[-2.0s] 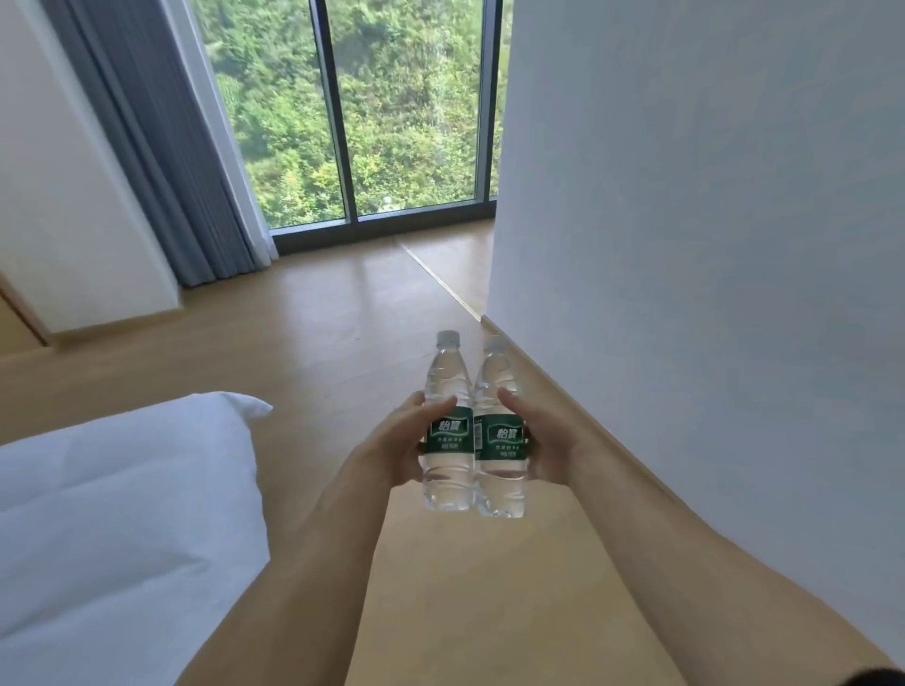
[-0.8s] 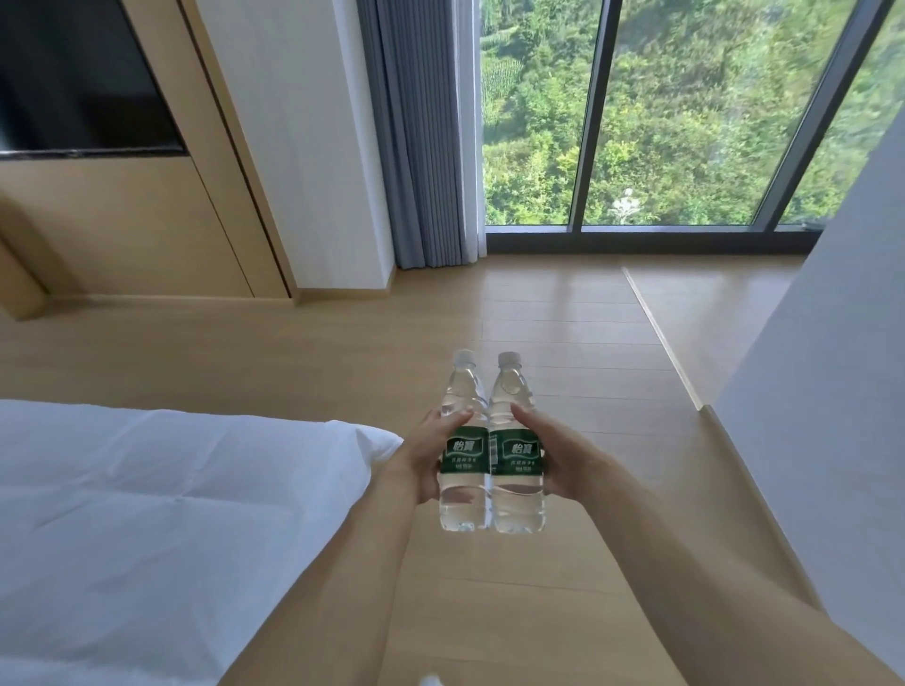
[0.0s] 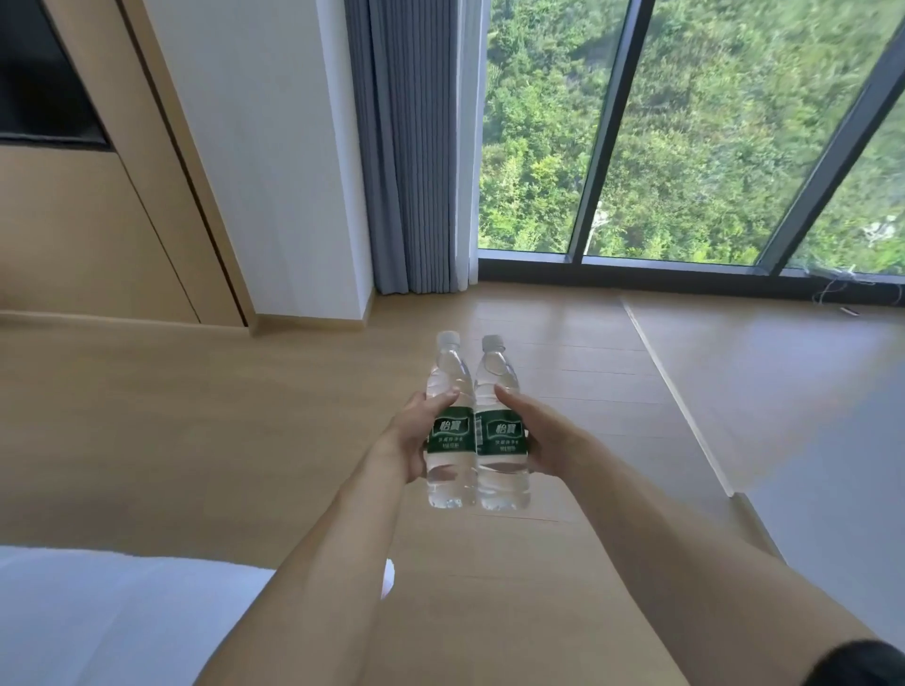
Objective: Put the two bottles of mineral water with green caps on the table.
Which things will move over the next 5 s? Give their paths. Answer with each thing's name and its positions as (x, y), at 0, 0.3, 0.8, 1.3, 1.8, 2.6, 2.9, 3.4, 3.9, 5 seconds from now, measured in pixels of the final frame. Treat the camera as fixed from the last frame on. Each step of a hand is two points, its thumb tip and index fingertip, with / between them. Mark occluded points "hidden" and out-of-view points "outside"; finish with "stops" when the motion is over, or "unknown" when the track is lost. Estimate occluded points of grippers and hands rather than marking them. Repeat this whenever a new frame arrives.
green-label water bottle: (450, 423) (410, 363) (353, 288) (251, 261) (130, 231) outside outside outside outside outside
green-label water bottle: (501, 426) (451, 360) (383, 282) (279, 253) (162, 227) (15, 206) outside outside outside outside
left hand: (462, 392)/(456, 402) (418, 336)/(413, 348) (357, 264)/(352, 283) (251, 237)/(248, 257) (128, 210)/(125, 227) outside outside outside outside outside
right hand: (488, 391)/(478, 408) (438, 332)/(431, 350) (367, 261)/(369, 281) (258, 233)/(267, 256) (138, 209)/(153, 232) outside outside outside outside outside

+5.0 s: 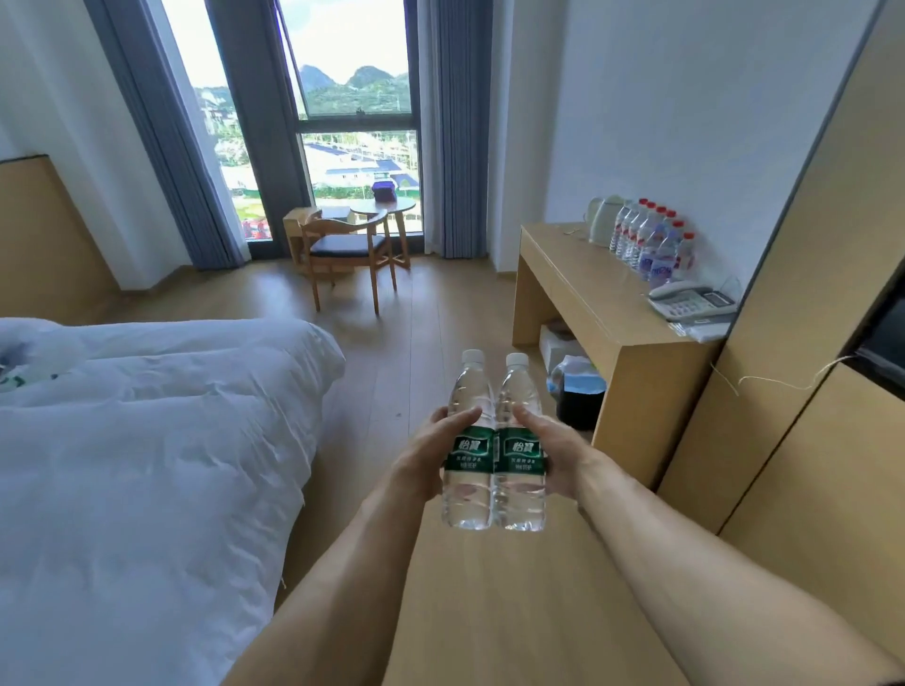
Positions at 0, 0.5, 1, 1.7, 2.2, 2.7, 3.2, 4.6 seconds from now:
green-label water bottle: (470, 443) (463, 362) (463, 304) (468, 266) (482, 253) (516, 225) (579, 228) (602, 235)
green-label water bottle: (520, 444) (500, 359) (491, 300) (488, 263) (499, 250) (532, 227) (586, 226) (610, 234)
left hand: (487, 416)/(473, 415) (475, 333)/(465, 340) (473, 277)/(464, 286) (473, 241)/(468, 249) (487, 231)/(483, 236) (520, 206)/(519, 209) (578, 210)/(583, 209) (597, 218)/(604, 212)
right hand: (509, 407)/(495, 425) (487, 327)/(487, 348) (479, 274)/(480, 292) (477, 240)/(479, 255) (490, 227)/(495, 243) (527, 210)/(529, 218) (579, 202)/(595, 217) (605, 221)/(618, 218)

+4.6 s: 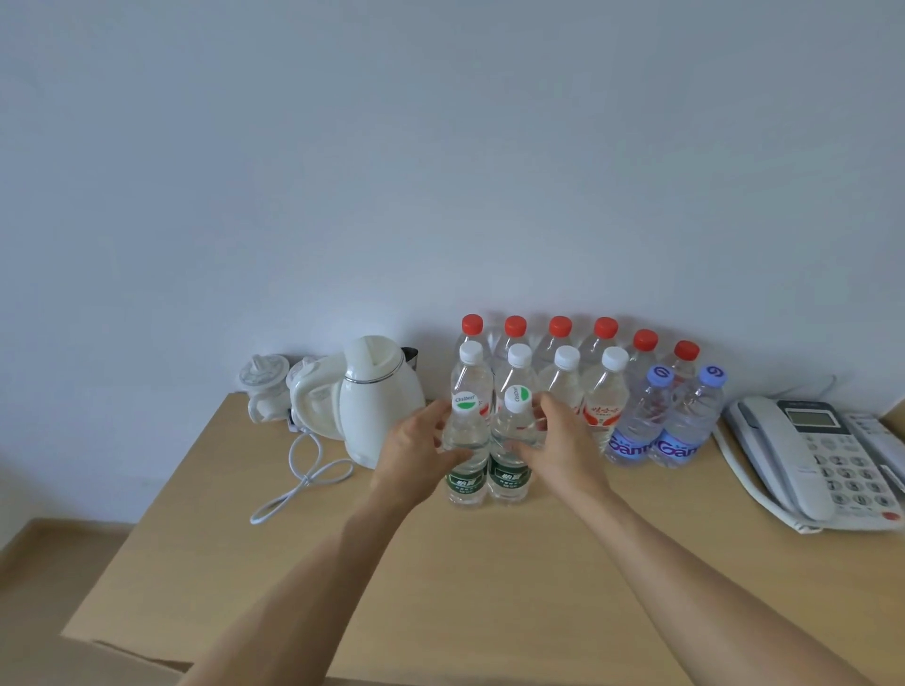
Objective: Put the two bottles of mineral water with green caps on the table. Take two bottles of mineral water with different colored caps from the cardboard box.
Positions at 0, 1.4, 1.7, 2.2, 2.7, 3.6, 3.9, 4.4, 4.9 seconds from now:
green-label water bottle: (467, 453) (473, 435) (473, 434) (473, 434) (473, 434) (473, 434) (473, 434) hidden hidden
left hand: (472, 451)/(457, 417) (476, 428)/(468, 403) (476, 428)/(468, 402) (472, 427)/(467, 398) (441, 402)/(440, 369) (831, 426)/(796, 403) outside unknown
right hand: (503, 442)/(526, 411) (518, 431)/(531, 399) (517, 431)/(531, 398) (514, 433)/(531, 398) (540, 430)/(544, 395) (858, 477)/(882, 462) outside unknown

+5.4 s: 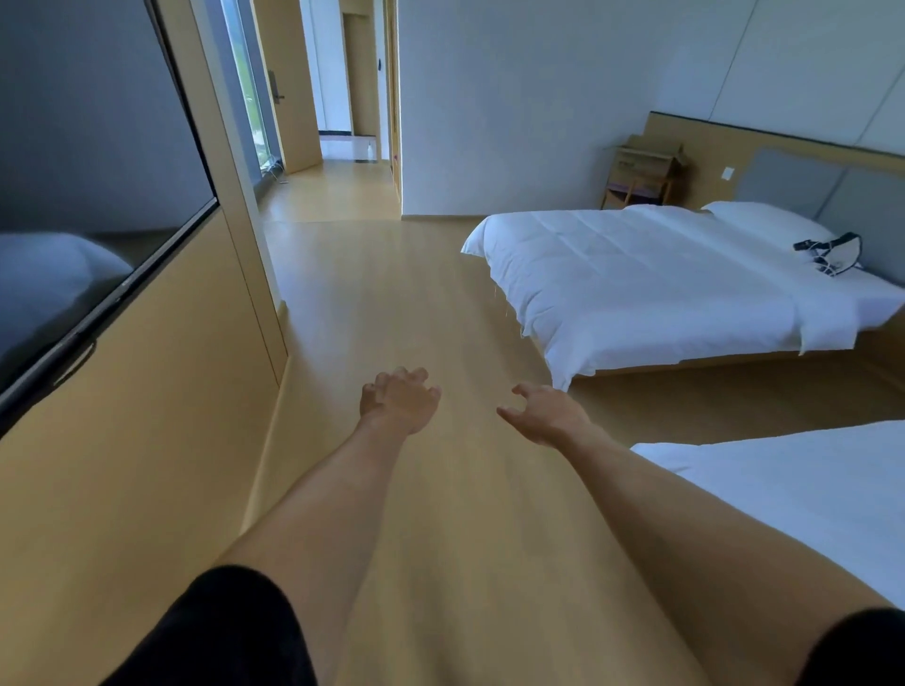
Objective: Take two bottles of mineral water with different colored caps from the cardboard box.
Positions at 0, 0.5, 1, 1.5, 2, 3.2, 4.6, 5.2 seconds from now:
left hand: (432, 385)/(419, 380) (438, 288)/(427, 288) (426, 242)/(417, 246) (407, 206)/(401, 208) (401, 190)/(397, 191) (401, 152)/(399, 153) (457, 140)/(458, 141) (493, 137)/(496, 139)
right hand: (498, 405)/(515, 388) (475, 307)/(486, 302) (456, 257)/(465, 255) (436, 214)/(444, 213) (428, 197)/(436, 197) (419, 156)/(426, 157) (467, 145)/(473, 148) (498, 141)/(505, 144)

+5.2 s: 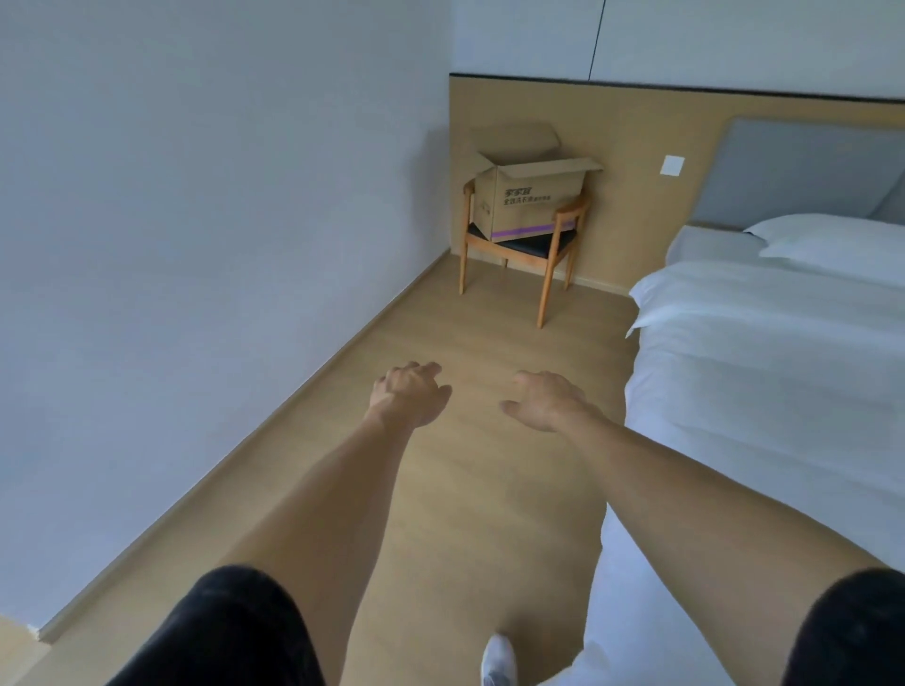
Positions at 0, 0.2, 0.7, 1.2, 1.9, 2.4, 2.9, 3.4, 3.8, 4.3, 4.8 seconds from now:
green-label water bottle: hidden hidden hidden hidden hidden hidden hidden hidden (505, 184) (502, 192) (525, 179)
left hand: (444, 383)/(436, 367) (468, 339)/(461, 327) (542, 252)/(532, 249) (573, 214)/(573, 217) (581, 170)/(578, 170) (576, 142)/(571, 140) (544, 136)/(537, 136) (517, 149)/(510, 148) (504, 174)/(495, 174) (494, 188)/(489, 193) (518, 180)/(517, 183)
right hand: (500, 400)/(516, 382) (520, 357)/(535, 341) (575, 271)/(585, 263) (610, 218)/(614, 222) (610, 173)/(620, 172) (599, 142)/(604, 143) (570, 134)/(571, 131) (544, 145)/(544, 145) (530, 162)/(529, 163) (532, 167)/(530, 170) (538, 167)/(537, 170)

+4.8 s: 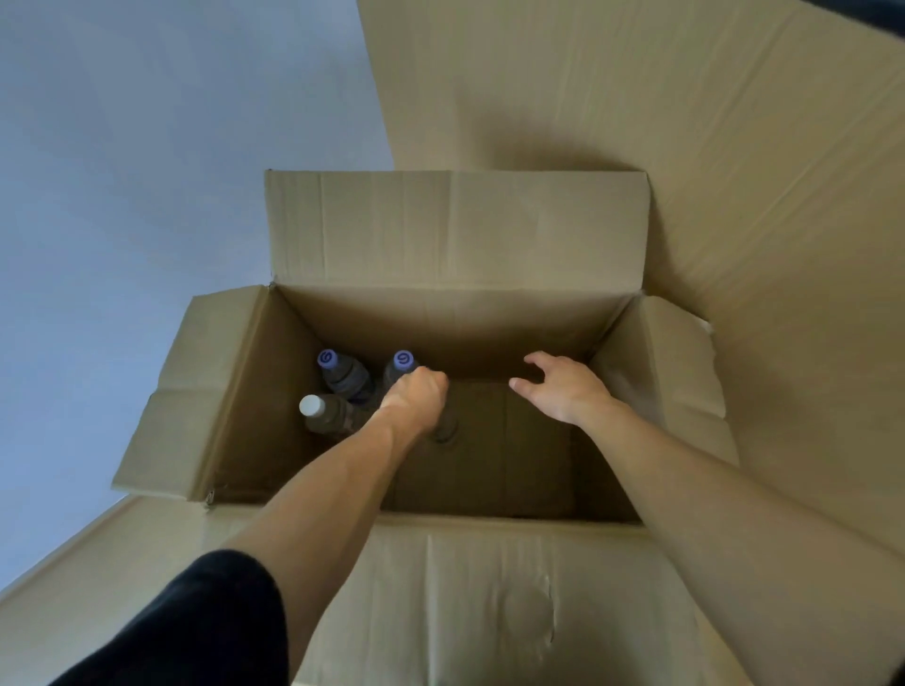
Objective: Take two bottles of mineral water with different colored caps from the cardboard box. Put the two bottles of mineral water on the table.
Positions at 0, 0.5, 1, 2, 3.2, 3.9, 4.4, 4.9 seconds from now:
green-label water bottle: (440, 416) (478, 405) (475, 404) (474, 403) (484, 399) (448, 363) (352, 448) outside
white-capped water bottle with red and white label: (330, 414) (330, 414) (339, 415) (425, 415) (406, 394) (367, 376) (266, 489) outside
left hand: (426, 397)/(432, 392) (470, 392)/(474, 376) (338, 412)/(337, 395) (414, 435)/(419, 392) (413, 389)/(413, 368) (360, 329)/(374, 339) (227, 431)/(280, 431) outside
right hand: (511, 377)/(527, 353) (531, 383)/(546, 359) (512, 393)/(527, 368) (488, 429)/(497, 389) (481, 383)/(485, 364) (447, 280)/(418, 311) (287, 394)/(295, 415) outside

